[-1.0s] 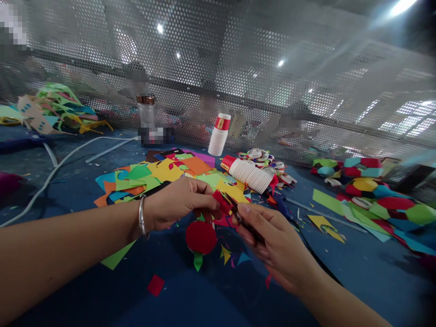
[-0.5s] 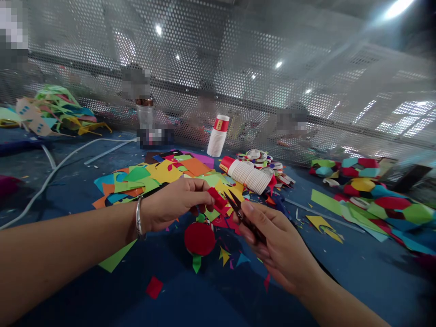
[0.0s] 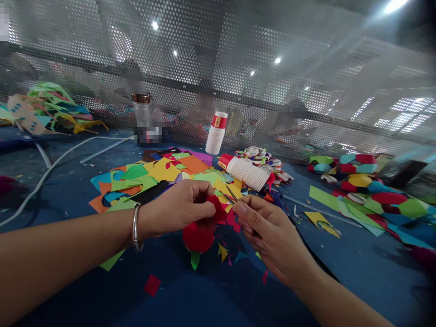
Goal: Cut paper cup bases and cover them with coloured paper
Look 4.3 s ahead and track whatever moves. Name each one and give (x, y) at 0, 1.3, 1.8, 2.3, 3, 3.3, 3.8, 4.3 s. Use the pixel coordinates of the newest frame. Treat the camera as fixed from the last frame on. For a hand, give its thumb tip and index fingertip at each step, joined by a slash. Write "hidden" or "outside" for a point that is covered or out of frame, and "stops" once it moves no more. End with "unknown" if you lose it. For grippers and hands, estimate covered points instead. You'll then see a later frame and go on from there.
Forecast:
small red paper piece: (216, 208) (215, 200) (217, 199) (218, 202) (217, 205) (222, 213) (226, 215) (230, 202)
small dark thread snips: (236, 202) (232, 206) (231, 205) (230, 205) (237, 199) (239, 209) (242, 209) (251, 209)
left hand: (217, 210)/(213, 209) (221, 201)/(217, 200) (219, 200)/(216, 200) (222, 204)/(216, 202) (218, 208)/(217, 206) (214, 219)/(217, 221) (218, 222)/(223, 220) (225, 200)/(225, 201)
right hand: (233, 200)/(238, 215) (229, 213)/(232, 215) (229, 213)/(231, 216) (229, 214)/(232, 217) (238, 203)/(238, 210) (225, 216)/(232, 215) (230, 215)/(235, 221) (234, 209)/(236, 214)

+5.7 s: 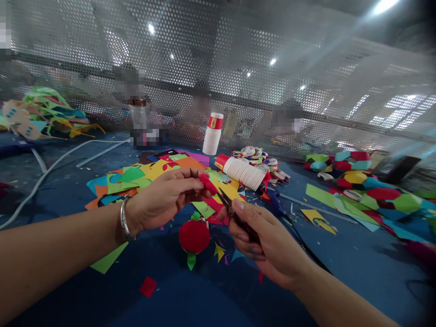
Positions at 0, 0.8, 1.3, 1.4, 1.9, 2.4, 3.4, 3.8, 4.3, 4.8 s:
small red paper piece: (207, 184) (213, 189) (215, 189) (216, 191) (217, 194) (220, 199) (220, 201) (221, 203) (220, 207) (217, 203)
small dark thread snips: (236, 213) (236, 213) (237, 213) (238, 214) (237, 214) (237, 215) (237, 211) (244, 205) (243, 203) (242, 207)
left hand: (206, 185)/(207, 181) (214, 188)/(207, 176) (214, 189)/(207, 175) (215, 190)/(206, 177) (219, 195)/(203, 181) (221, 199)/(198, 189) (220, 198)/(202, 187) (224, 203)/(220, 189) (228, 204)/(221, 201) (223, 203)/(218, 192)
right hand: (233, 199)/(227, 224) (231, 201)/(226, 225) (233, 199)/(230, 224) (234, 199)/(231, 224) (233, 199)/(229, 225) (234, 200)/(230, 227) (234, 197)/(233, 225) (226, 205)/(228, 209) (228, 205)/(228, 210) (225, 210)/(225, 205)

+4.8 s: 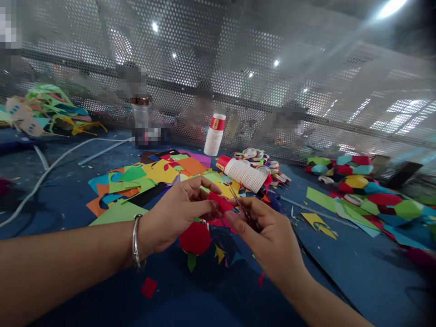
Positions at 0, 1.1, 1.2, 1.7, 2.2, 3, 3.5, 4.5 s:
small red paper piece: (219, 205) (215, 209) (217, 211) (218, 211) (226, 217) (222, 216) (218, 208) (211, 190)
small dark thread snips: (244, 210) (245, 212) (244, 214) (238, 218) (243, 215) (241, 214) (240, 219) (238, 216)
left hand: (225, 205)/(220, 194) (216, 209)/(217, 187) (217, 211)/(217, 189) (227, 216)/(218, 205) (230, 219)/(228, 215) (227, 213)/(223, 217) (224, 216)/(219, 211) (213, 188)/(204, 182)
right hand: (227, 213)/(227, 207) (229, 211)/(228, 215) (228, 214)/(228, 216) (228, 222)/(226, 221) (230, 218)/(232, 223) (229, 219)/(232, 224) (228, 222)/(227, 216) (235, 201)/(228, 223)

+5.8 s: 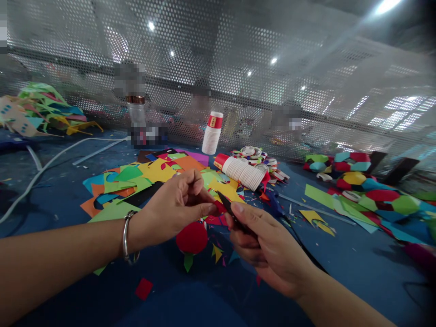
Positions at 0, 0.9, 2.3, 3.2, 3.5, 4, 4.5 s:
small red paper piece: (219, 207) (220, 219) (212, 201) (214, 205) stops
small dark thread snips: (234, 214) (237, 210) (228, 199) stops
left hand: (220, 206)/(195, 192) (219, 216)/(222, 215) (208, 197)/(212, 191) (212, 204)/(220, 198) (212, 205)/(220, 199) stops
right hand: (231, 201)/(232, 226) (220, 214)/(219, 214) (220, 204)/(222, 222) (220, 205)/(226, 225) (220, 204)/(228, 225) (219, 207)/(230, 229) (219, 207)/(231, 230)

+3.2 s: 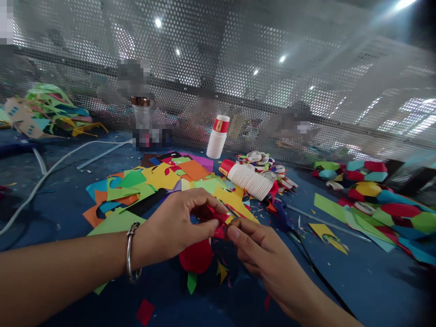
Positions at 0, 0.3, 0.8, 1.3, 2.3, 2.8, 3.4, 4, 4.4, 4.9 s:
small dark thread snips: (236, 218) (236, 217) (237, 219) (235, 219) (246, 225) (246, 224) (243, 230) (243, 232) (242, 239) (244, 237)
left hand: (219, 222)/(227, 216) (219, 223)/(227, 217) (217, 226)/(225, 219) (219, 227)/(226, 219) (221, 237)/(222, 209) (224, 235)/(222, 206) (224, 235)/(223, 211) (221, 234)/(223, 216) (232, 227)/(220, 227) (230, 235)/(222, 230)
right hand: (227, 224)/(233, 245) (227, 224)/(235, 245) (226, 226)/(238, 250) (226, 225)/(238, 251) (228, 227)/(232, 238) (228, 227)/(230, 239) (227, 232)/(231, 244) (228, 234)/(228, 241) (229, 239)/(228, 242) (229, 240)/(227, 239)

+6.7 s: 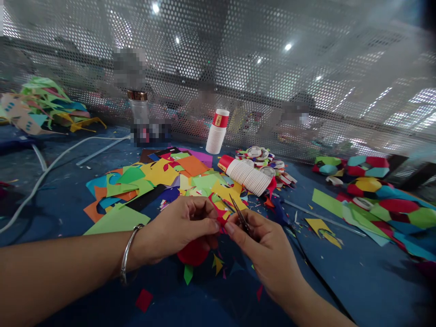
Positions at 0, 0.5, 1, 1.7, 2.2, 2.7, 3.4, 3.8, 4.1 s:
small dark thread snips: (244, 223) (238, 217) (228, 218) (226, 224) (226, 225) (225, 225) (228, 226) stops
left hand: (225, 226)/(217, 227) (218, 209)/(212, 212) (218, 214)/(209, 216) (217, 220)/(209, 218) (223, 219)/(212, 219) (223, 219)/(211, 219) (226, 221)/(213, 222) (226, 225)/(213, 223) (225, 228)/(213, 225)
right hand: (226, 222)/(227, 231) (226, 219)/(227, 227) (225, 223)/(227, 238) (223, 228)/(233, 247) (226, 228)/(236, 249) (225, 228)/(233, 248) (227, 232)/(231, 251) (226, 231)/(231, 250) (227, 234)/(233, 253)

